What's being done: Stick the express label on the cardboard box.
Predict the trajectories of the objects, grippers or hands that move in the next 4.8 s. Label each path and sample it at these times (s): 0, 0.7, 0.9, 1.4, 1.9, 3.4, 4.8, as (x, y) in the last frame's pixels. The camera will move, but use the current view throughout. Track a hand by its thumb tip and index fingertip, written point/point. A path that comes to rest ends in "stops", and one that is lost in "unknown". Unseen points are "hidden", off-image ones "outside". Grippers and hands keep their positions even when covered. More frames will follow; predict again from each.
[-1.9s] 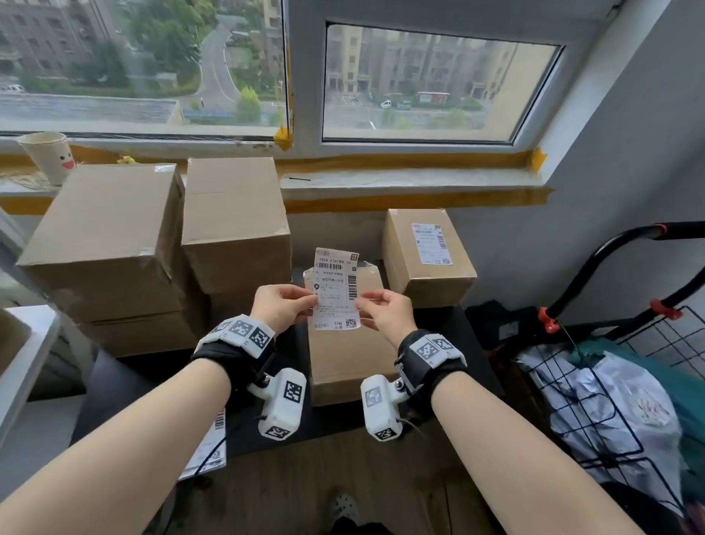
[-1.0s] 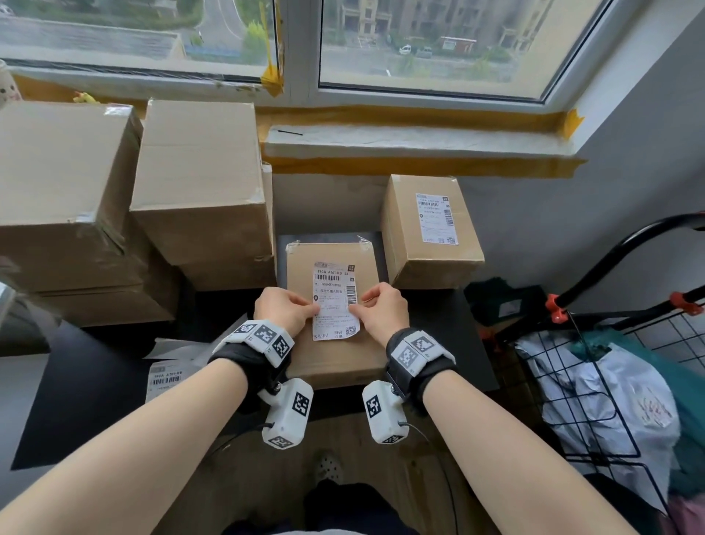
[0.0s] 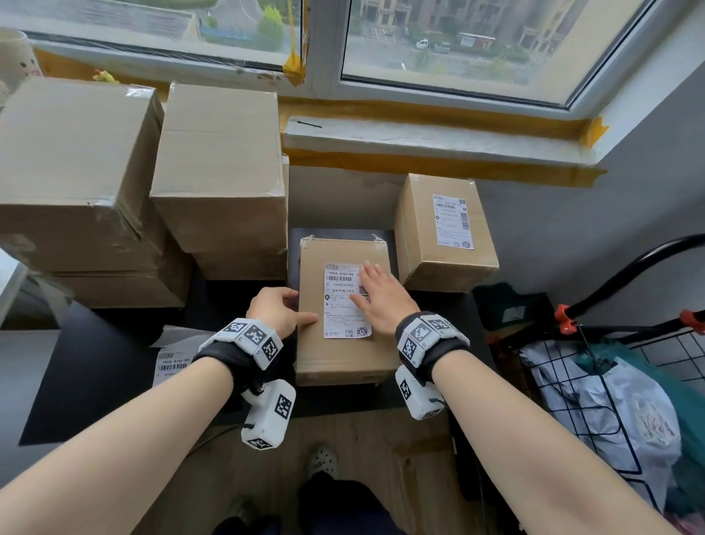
white express label: (347, 300) (344, 301) (345, 294) (346, 302) (346, 302) (346, 302) (345, 282)
right hand: (351, 293)/(362, 265) (353, 290)/(360, 265) (324, 297)/(329, 271) (320, 349)/(323, 319) (360, 354)/(363, 325) (335, 353)/(337, 323) (391, 336)/(395, 305)

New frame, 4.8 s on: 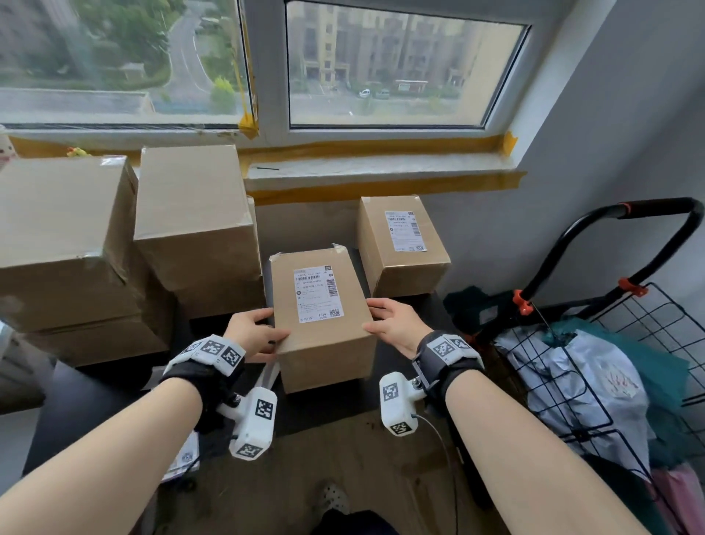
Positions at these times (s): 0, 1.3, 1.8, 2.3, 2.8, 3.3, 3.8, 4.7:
cardboard box: (321, 314) (407, 210) (415, 210) stops
white express label: (317, 293) (418, 181) stops
cardboard box: (196, 212) (196, 212) (196, 212) (196, 212) (198, 210) (256, 189) (328, 257) (326, 298)
left hand: (289, 333)/(279, 309) (393, 218)/(389, 200) (345, 191)/(340, 184) (172, 226)/(177, 225) (141, 227)/(138, 218) (204, 218)/(200, 202) (283, 289)/(279, 275) (290, 334)/(284, 319)
right hand: (365, 333)/(364, 307) (468, 218)/(461, 198) (426, 194)/(421, 183) (255, 213)/(255, 204) (228, 221)/(243, 204) (289, 216)/(300, 190) (367, 295)/(368, 262) (361, 325)/(365, 298)

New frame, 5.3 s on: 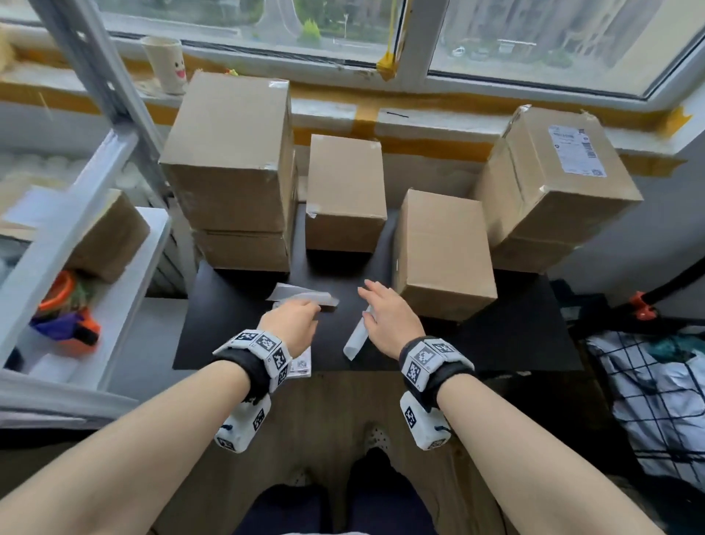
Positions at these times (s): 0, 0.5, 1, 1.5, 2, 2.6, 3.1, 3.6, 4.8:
white express label: (297, 355) (297, 355) (288, 332) (286, 320) (320, 290) (339, 286) (347, 255) (349, 263) (366, 246)
left hand: (316, 316)/(321, 307) (272, 368)/(276, 346) (269, 385)/(269, 371) (284, 340)/(285, 328) (290, 293)/(289, 295) (319, 263)/(325, 262) (330, 238)/(333, 257) (330, 225)/(338, 236) (288, 302)/(292, 306)
right hand: (365, 307)/(359, 282) (300, 366)/(296, 343) (295, 369)/(296, 343) (307, 329)/(300, 327) (344, 279)/(341, 281) (334, 272)/(328, 272) (351, 245)/(337, 244) (348, 243)/(333, 236) (385, 220)/(382, 228)

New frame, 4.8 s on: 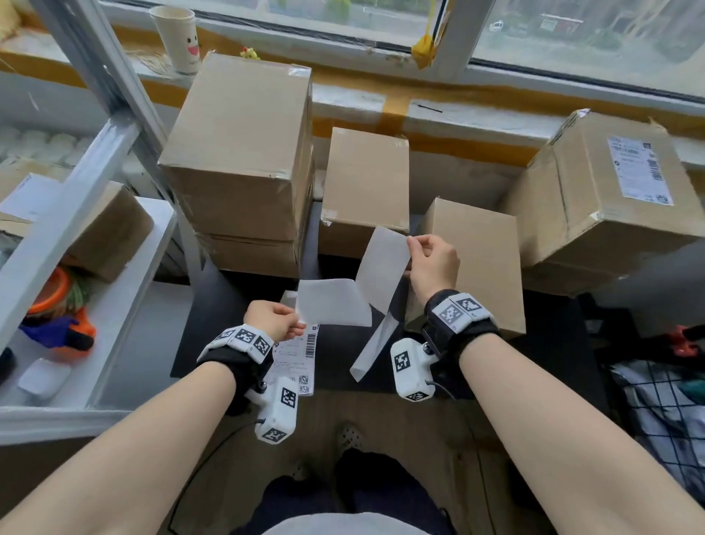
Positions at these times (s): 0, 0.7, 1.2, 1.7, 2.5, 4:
white express label: (382, 268) (381, 272) (380, 263) (404, 273) (469, 261) (467, 268)
translucent label backing paper: (333, 302) (325, 329) (346, 334) (346, 334) (346, 334) hidden
left hand: (293, 317)/(298, 322) (299, 291)/(307, 291) (386, 269)/(381, 258) (402, 253)/(403, 255) (455, 255)/(453, 239) (449, 275)/(434, 248)
right hand: (406, 237)/(402, 245) (399, 242)/(397, 251) (398, 240)/(392, 268) (430, 252)/(420, 257) (488, 260)/(492, 260) (467, 260)/(476, 236)

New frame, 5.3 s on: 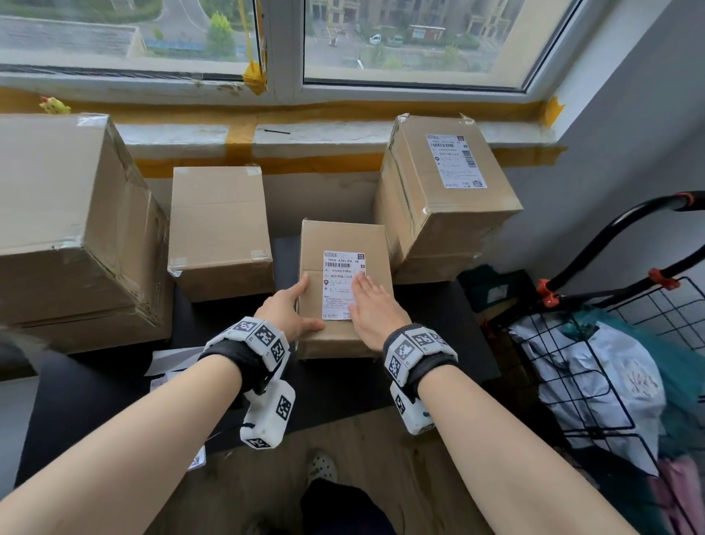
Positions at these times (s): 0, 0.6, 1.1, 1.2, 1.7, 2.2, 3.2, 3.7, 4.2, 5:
cardboard box: (344, 287) (346, 289) (345, 289) (344, 288) (342, 285) (346, 285) (345, 293) (365, 333) (440, 353) (457, 330)
white express label: (343, 285) (343, 285) (343, 285) (343, 285) (342, 285) (343, 283) (348, 288) (366, 333) (447, 356) (469, 328)
left hand: (324, 323)/(303, 272) (323, 326)/(303, 276) (322, 329)/(302, 276) (322, 328)/(302, 275) (321, 330)/(302, 276) (323, 331)/(305, 275) (308, 315)/(307, 292) (315, 366)/(317, 342) (409, 397)/(401, 353) (430, 348)/(416, 325)
right hand: (350, 301)/(355, 276) (334, 336)/(338, 304) (357, 338)/(360, 310) (357, 336)/(360, 308) (357, 288)/(359, 265) (328, 288)/(325, 263) (387, 323)/(393, 297) (421, 387)/(418, 341) (506, 403)/(494, 360) (519, 338)/(511, 319)

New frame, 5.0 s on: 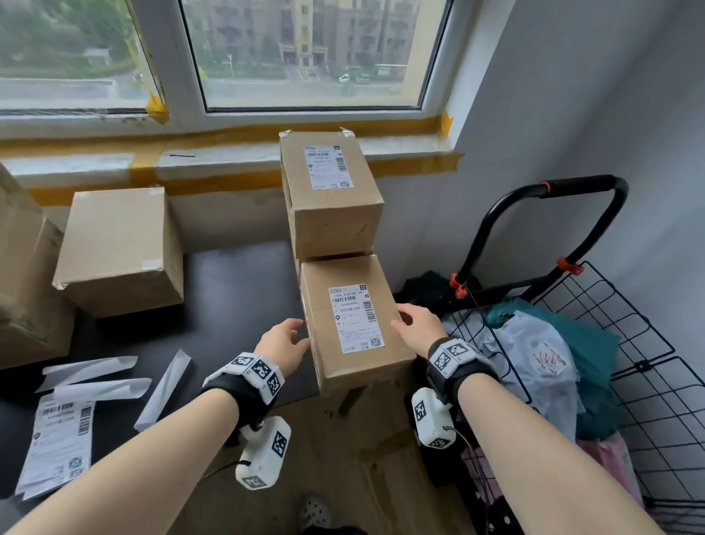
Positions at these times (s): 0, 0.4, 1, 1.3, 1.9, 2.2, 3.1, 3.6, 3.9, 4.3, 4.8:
cardboard box: (119, 249) (119, 249) (119, 249) (119, 244) (150, 255) (192, 270) (216, 281) stops
white express label: (58, 441) (58, 441) (58, 441) (58, 441) (58, 441) (58, 441) (58, 441) (58, 441) (58, 441) (50, 440) (41, 430)
left hand: (309, 336)/(301, 318) (204, 316)/(206, 306) (65, 293)/(75, 282) (73, 284)/(69, 272) (104, 295)/(103, 284) (143, 311)/(145, 295) (115, 320)/(128, 306) (0, 426)/(26, 409) (0, 478)/(23, 460) (34, 487)/(50, 458) (34, 491)/(25, 485)
right hand: (394, 321)/(393, 305) (301, 309)/(305, 301) (138, 286)/(143, 274) (142, 261)/(153, 241) (181, 275)/(190, 249) (222, 295)/(231, 268) (203, 301)/(207, 289) (90, 403)/(91, 391) (65, 457)/(68, 444) (70, 472)/(67, 440) (64, 451)/(74, 448)

